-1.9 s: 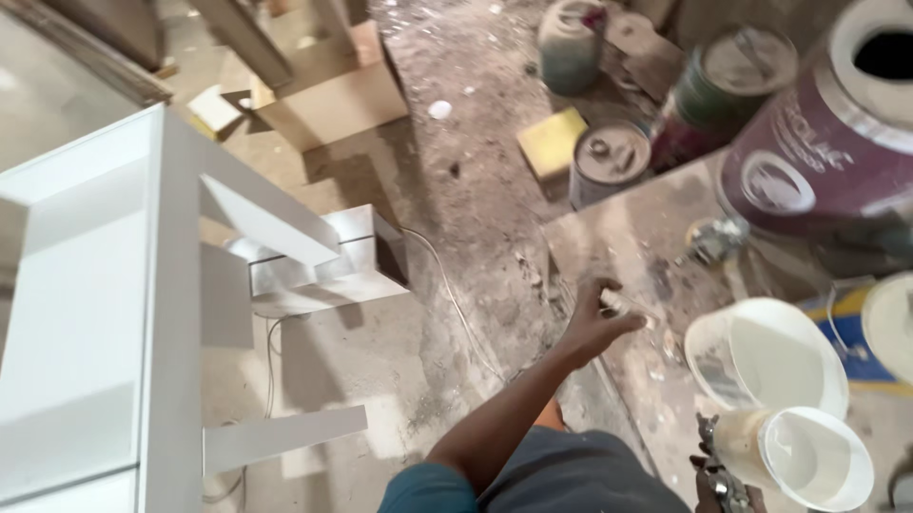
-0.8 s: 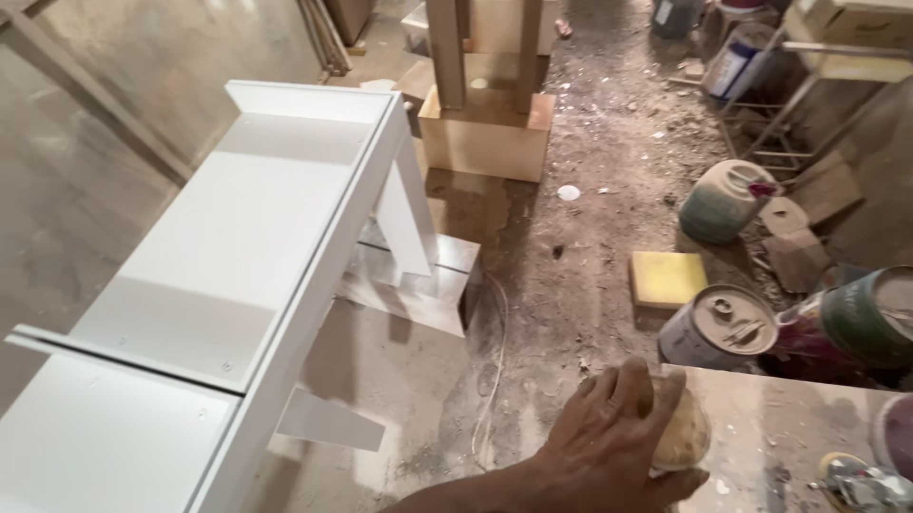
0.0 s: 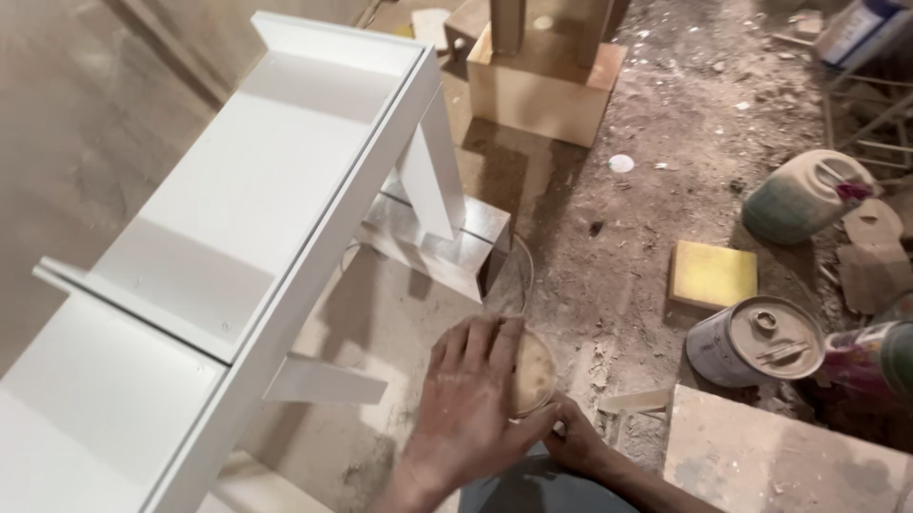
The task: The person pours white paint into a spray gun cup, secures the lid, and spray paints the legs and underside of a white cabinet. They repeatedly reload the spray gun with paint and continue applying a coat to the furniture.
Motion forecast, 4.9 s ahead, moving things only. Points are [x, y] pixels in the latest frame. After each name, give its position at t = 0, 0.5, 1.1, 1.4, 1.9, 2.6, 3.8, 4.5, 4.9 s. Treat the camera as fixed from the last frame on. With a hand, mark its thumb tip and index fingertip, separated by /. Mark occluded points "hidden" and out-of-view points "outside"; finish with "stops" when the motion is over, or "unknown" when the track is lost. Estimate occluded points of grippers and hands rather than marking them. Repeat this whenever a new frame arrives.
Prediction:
paint spray gun with cream cup: [534, 396] [523, 391] [519, 419] [507, 414] [515, 479] [482, 505] outside outside outside
round cream cup lid: [519, 373] [493, 360] [476, 410] [457, 423] outside outside outside outside [494, 486]
left hand: [555, 407]/[515, 324] [530, 357]/[489, 314] [510, 397]/[465, 357] [496, 397]/[436, 373] outside outside outside outside outside
right hand: [534, 422]/[526, 410] [531, 420]/[514, 397] [519, 454]/[502, 423] [503, 472]/[486, 439] [527, 481]/[490, 461] outside outside outside outside

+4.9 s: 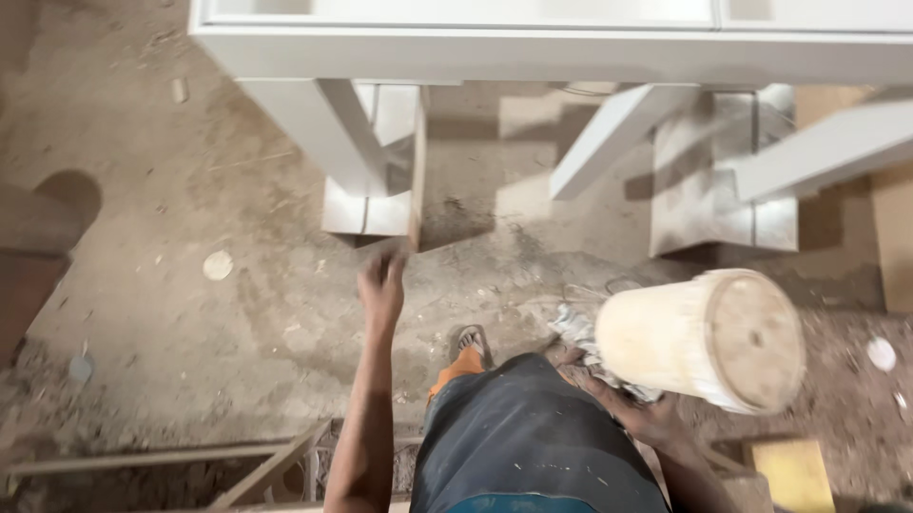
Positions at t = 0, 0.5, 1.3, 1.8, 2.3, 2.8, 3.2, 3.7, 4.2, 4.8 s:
paint spray gun with cream cup: [635, 342] [558, 280] outside outside outside outside [815, 300] [571, 232] [753, 248] outside
round cream cup lid: [755, 342] [676, 270] hidden hidden hidden outside outside [692, 154] outside hidden
left hand: [404, 256]/[403, 246] [411, 412]/[414, 403] [453, 348]/[455, 340] [472, 349]/[473, 343] [483, 350]/[483, 343] [482, 354]/[483, 345] [461, 364]/[461, 353] [425, 394]/[425, 383] [436, 375]/[439, 367] [487, 345]/[489, 337]
right hand: [594, 391]/[594, 361] [560, 328]/[534, 327] [882, 391]/[850, 362] outside outside outside [790, 346]/[741, 326] [566, 283]/[535, 287] [729, 297]/[688, 284] outside

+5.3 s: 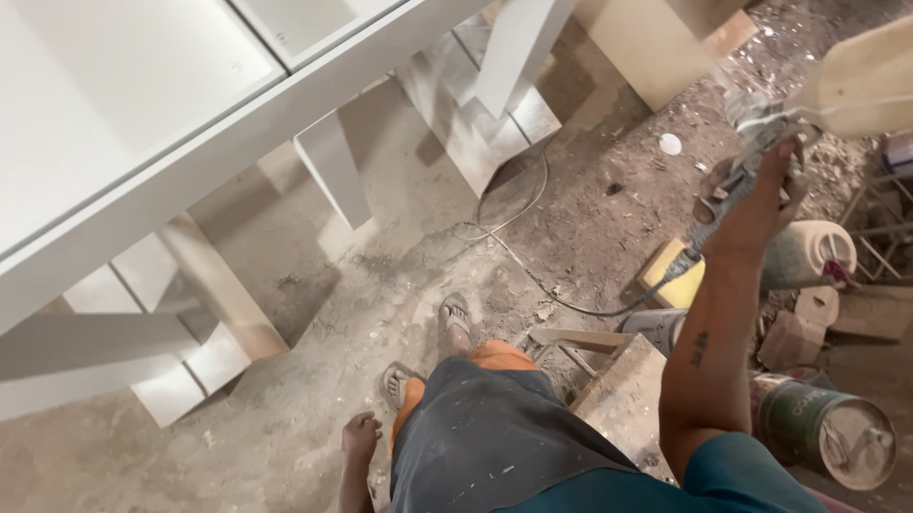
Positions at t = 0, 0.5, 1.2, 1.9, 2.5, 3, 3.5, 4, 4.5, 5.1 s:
paint spray gun with cream cup: [813, 111] [782, 121] [411, 283] [390, 274] [697, 146] [812, 67] [817, 49] [710, 100] [819, 69] [667, 144]
round cream cup lid: hidden hidden [485, 180] [450, 168] hidden hidden hidden [837, 21] [807, 45] [774, 70]
left hand: [379, 406]/[379, 396] [379, 411]/[380, 401] [354, 458]/[353, 446] [357, 495]/[357, 483] [364, 418]/[364, 406] [391, 394]/[390, 385] [405, 366]/[404, 359] [415, 357]/[412, 352] [420, 356]/[416, 350] [424, 352]/[420, 346]
right hand: [792, 146]/[769, 154] [743, 161]/[715, 164] [429, 340]/[404, 326] [410, 331]/[388, 322] [690, 195]/[663, 194] [794, 106]/[769, 116] [796, 87]/[757, 95] [712, 142]/[676, 141] [792, 107]/[762, 110] [676, 183]/[644, 185]

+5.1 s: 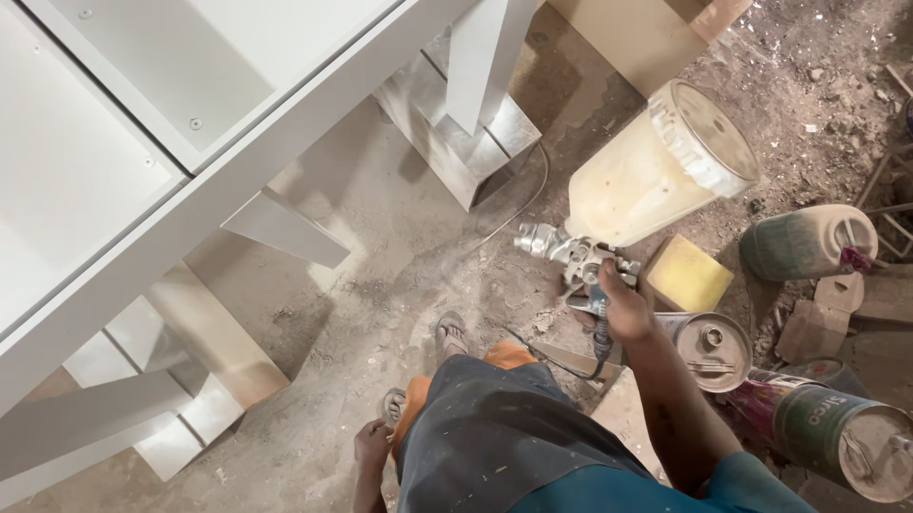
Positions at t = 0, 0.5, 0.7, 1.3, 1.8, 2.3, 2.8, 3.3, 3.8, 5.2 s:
paint spray gun with cream cup: [602, 217] [759, 125] [817, 94] [707, 149] [735, 143] [817, 147] [691, 230] [424, 396] [360, 420] [338, 500]
round cream cup lid: [710, 134] [768, 111] [794, 101] [889, 63] hidden hidden hidden [503, 300] [368, 328] hidden
left hand: [392, 414]/[390, 404] [392, 413]/[391, 403] [391, 412]/[392, 402] [394, 411]/[395, 401] [393, 412]/[396, 403] [395, 419]/[396, 410] [375, 441]/[378, 433] [346, 509]/[346, 493] outside outside
right hand: [613, 261]/[582, 261] [744, 174]/[710, 177] [807, 137]/[769, 145] [695, 202]/[657, 205] [729, 194]/[684, 197] [820, 189]/[776, 182] [685, 278]/[638, 270] [444, 440]/[412, 435] [377, 475]/[363, 459] outside/[335, 505]

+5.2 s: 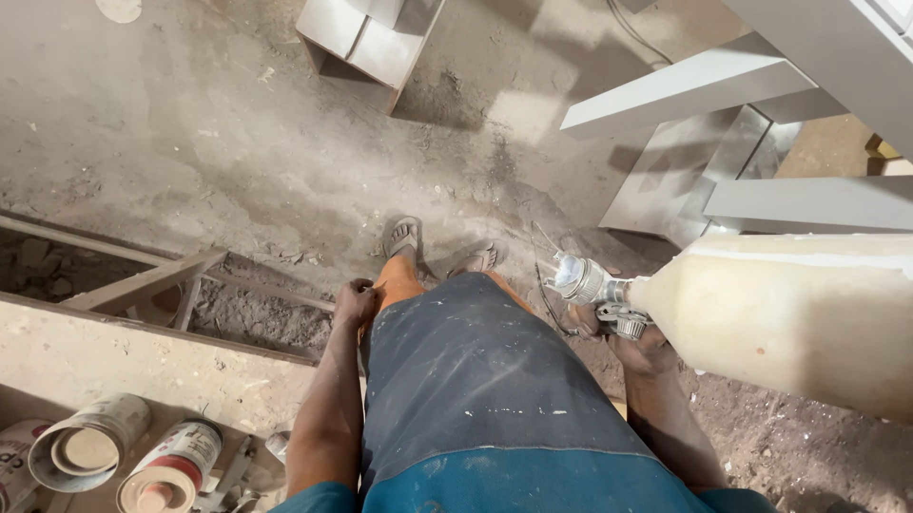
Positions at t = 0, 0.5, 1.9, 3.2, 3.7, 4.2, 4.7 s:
paint spray gun with cream cup: [685, 299] [680, 296] [672, 305] [686, 302] [643, 273] [590, 230] [554, 190]
round cream cup lid: hidden hidden hidden hidden [877, 279] [783, 195] [684, 132]
left hand: [383, 281]/[375, 272] [382, 281]/[373, 272] [379, 273]/[377, 265] [473, 265]/[480, 250] [481, 289]/[487, 273] [461, 286]/[466, 268] [395, 260]/[396, 249]
right hand: [679, 331]/[616, 282] [683, 330]/[616, 282] [676, 335]/[601, 296] [667, 330]/[590, 289] [632, 319]/[563, 259] [589, 277]/[557, 232] [563, 228]/[565, 218]

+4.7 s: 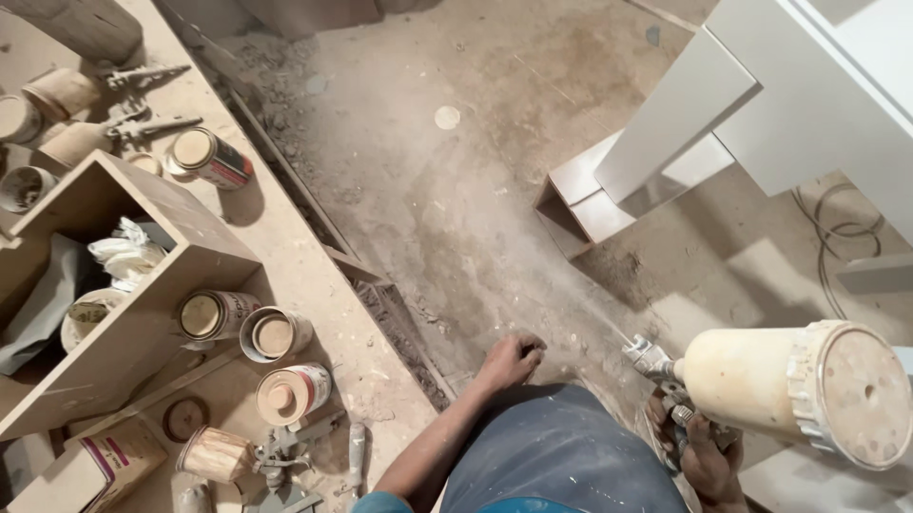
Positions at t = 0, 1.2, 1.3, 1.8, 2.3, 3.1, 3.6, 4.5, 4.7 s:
paint spray gun with cream cup: [706, 378] [524, 279] [508, 271] [489, 272] [490, 282] [546, 261] [584, 286] [676, 322] [696, 325]
round cream cup lid: [865, 395] [524, 234] [499, 222] [490, 218] [490, 231] [603, 225] [684, 262] [812, 352] [844, 359]

